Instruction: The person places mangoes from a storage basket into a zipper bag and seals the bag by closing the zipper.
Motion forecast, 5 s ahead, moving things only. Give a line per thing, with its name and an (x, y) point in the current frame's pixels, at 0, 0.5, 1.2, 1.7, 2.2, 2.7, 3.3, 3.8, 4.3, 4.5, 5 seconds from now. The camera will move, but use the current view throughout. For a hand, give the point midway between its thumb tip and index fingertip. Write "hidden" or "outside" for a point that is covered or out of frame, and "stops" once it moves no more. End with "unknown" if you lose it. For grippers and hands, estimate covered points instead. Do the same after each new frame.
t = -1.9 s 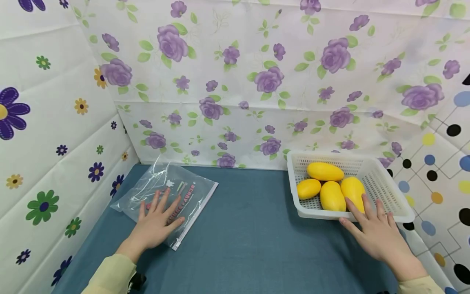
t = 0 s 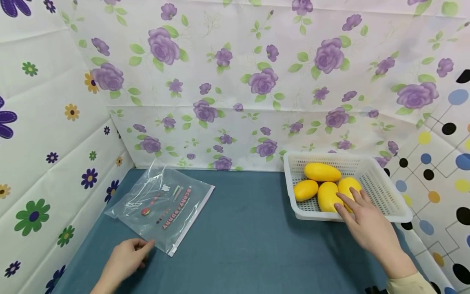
clear plastic zipper bag: (162, 205) (162, 205) (163, 206) (163, 206) (166, 210) (173, 214) (181, 214) (190, 213) (195, 212) (197, 211) (201, 209)
left hand: (153, 243) (152, 241) (152, 237) (154, 235) (154, 240) (159, 241) (163, 239) (166, 235) (169, 231) (170, 229) (171, 224)

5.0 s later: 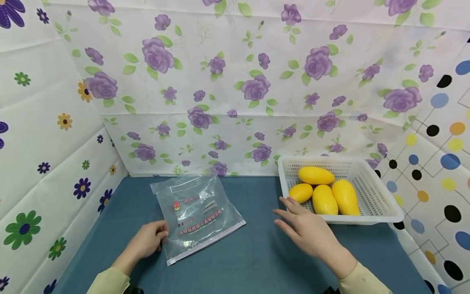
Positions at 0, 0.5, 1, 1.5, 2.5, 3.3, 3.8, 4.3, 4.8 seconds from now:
clear plastic zipper bag: (197, 215) (204, 211) (210, 211) (213, 210) (221, 204) stops
left hand: (167, 232) (172, 227) (177, 223) (179, 222) (187, 208) (191, 217) (196, 233) stops
right hand: (270, 216) (259, 225) (252, 232) (246, 235) (247, 239) (247, 239) unknown

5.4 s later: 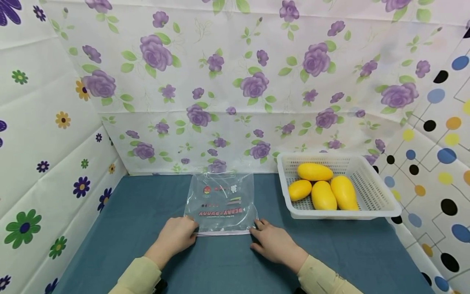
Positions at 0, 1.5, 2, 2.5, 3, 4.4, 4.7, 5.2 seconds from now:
left hand: (192, 232) (191, 225) (195, 222) (195, 226) (191, 223) stops

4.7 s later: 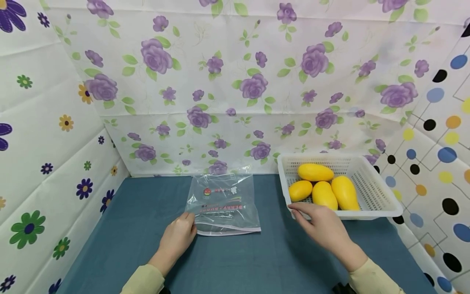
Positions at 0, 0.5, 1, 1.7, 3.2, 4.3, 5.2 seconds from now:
right hand: (286, 209) (307, 196) (322, 190) (322, 192) (316, 194) (313, 194) (310, 191)

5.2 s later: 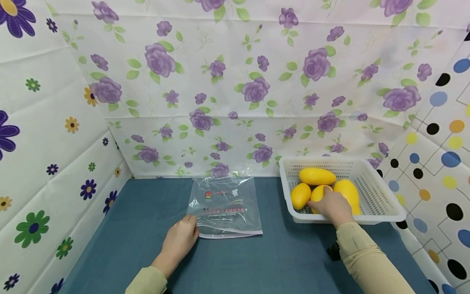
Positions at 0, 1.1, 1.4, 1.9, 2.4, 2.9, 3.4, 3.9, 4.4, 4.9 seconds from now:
large yellow mango: (323, 201) (323, 201) (323, 201) (323, 201) (326, 198) (327, 195) (328, 194) (325, 191) (321, 191) (317, 191)
right hand: (312, 195) (314, 194) (314, 194) (314, 193) (318, 189) (322, 185) (322, 183) (320, 182) (315, 182) (311, 183)

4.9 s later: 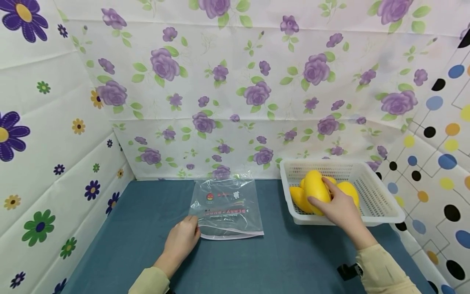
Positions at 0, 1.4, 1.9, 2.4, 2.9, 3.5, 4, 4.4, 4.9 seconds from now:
large yellow mango: (317, 193) (301, 194) (294, 196) (287, 202) (276, 210) (268, 218) (261, 226) (255, 231) (247, 237)
right hand: (311, 185) (295, 188) (289, 191) (281, 198) (271, 207) (262, 215) (255, 224) (250, 228) (242, 236)

